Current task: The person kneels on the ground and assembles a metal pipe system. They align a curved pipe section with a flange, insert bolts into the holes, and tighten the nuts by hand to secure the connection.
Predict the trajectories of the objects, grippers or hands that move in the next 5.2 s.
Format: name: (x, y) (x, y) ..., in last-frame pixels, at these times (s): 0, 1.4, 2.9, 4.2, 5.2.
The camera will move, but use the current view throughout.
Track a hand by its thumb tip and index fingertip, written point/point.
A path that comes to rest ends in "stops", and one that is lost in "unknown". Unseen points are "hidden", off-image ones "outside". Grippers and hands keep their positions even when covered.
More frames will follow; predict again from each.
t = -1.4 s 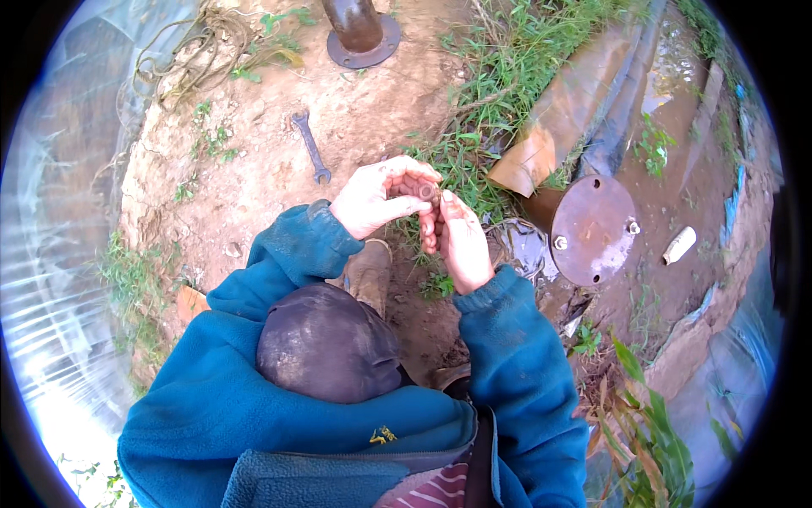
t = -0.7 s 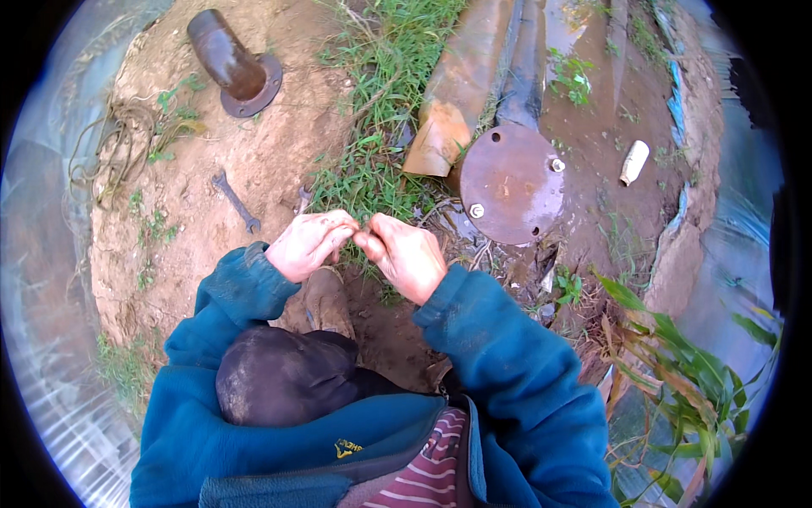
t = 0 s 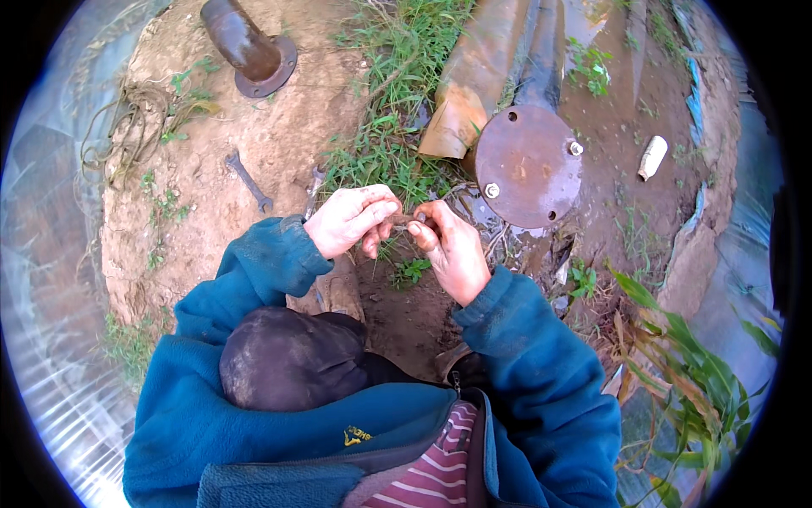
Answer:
rusty hex nut: (420, 220) (555, 205) (522, 121) hidden hidden
rusty bolt: (401, 220) (510, 124) hidden hidden hidden
left hand: (394, 209)/(392, 220) (510, 105)/(517, 117) (509, 138)/(514, 115) (501, 149)/(508, 120) (505, 149)/(507, 109)
right hand: (411, 228)/(421, 217) (554, 215)/(564, 198) (518, 133)/(531, 117) stops

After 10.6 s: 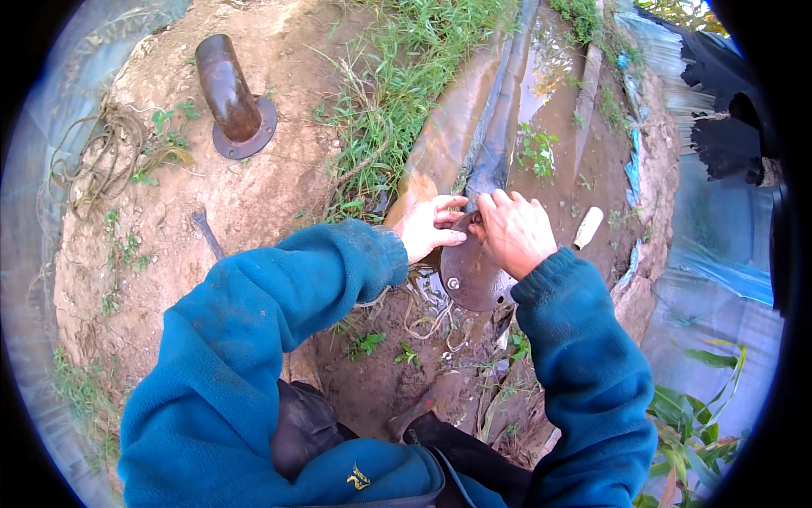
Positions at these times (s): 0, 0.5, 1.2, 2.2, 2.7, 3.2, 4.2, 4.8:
rusty bolt: hidden hidden hidden hidden hidden (517, 329) (495, 327) (493, 331)
rusty hex nut: hidden hidden hidden hidden hidden (525, 329) (508, 325) (507, 331)
left hand: (463, 240)/(464, 201) (465, 242)/(466, 204) (472, 239)/(472, 202) (259, 259)/(264, 252) (394, 355)/(412, 347) (515, 344)/(517, 319) (490, 329)/(490, 333) (489, 318)/(488, 343)
right hand: (475, 221)/(490, 212) (479, 224)/(493, 215) (479, 217)/(497, 221) (400, 377)/(395, 364) (415, 364)/(406, 332) (529, 334)/(527, 322) (509, 334)/(510, 320) (510, 340)/(513, 324)

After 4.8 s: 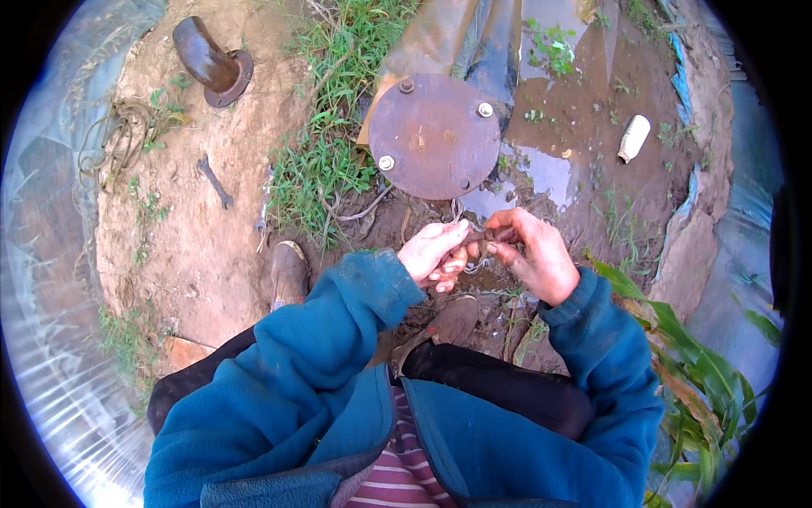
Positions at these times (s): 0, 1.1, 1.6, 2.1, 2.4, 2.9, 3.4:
rusty bolt: (475, 235) hidden hidden (466, 186) (467, 186) (464, 189) (471, 190)
rusty hex nut: (490, 235) (514, 200) (501, 215) (503, 208) (505, 190) (483, 188) (471, 186)
left hand: (465, 218)/(471, 252) (454, 188)/(460, 179) (449, 181)/(456, 176) (441, 196)/(457, 174) (438, 179)/(455, 169) (446, 173)/(455, 163) (445, 171)/(458, 165)
right hand: (496, 248)/(496, 225) (511, 212)/(516, 192) (499, 227)/(503, 209) (502, 222)/(504, 199) (504, 201)/(508, 180) (488, 200)/(490, 175) (477, 201)/(475, 179)

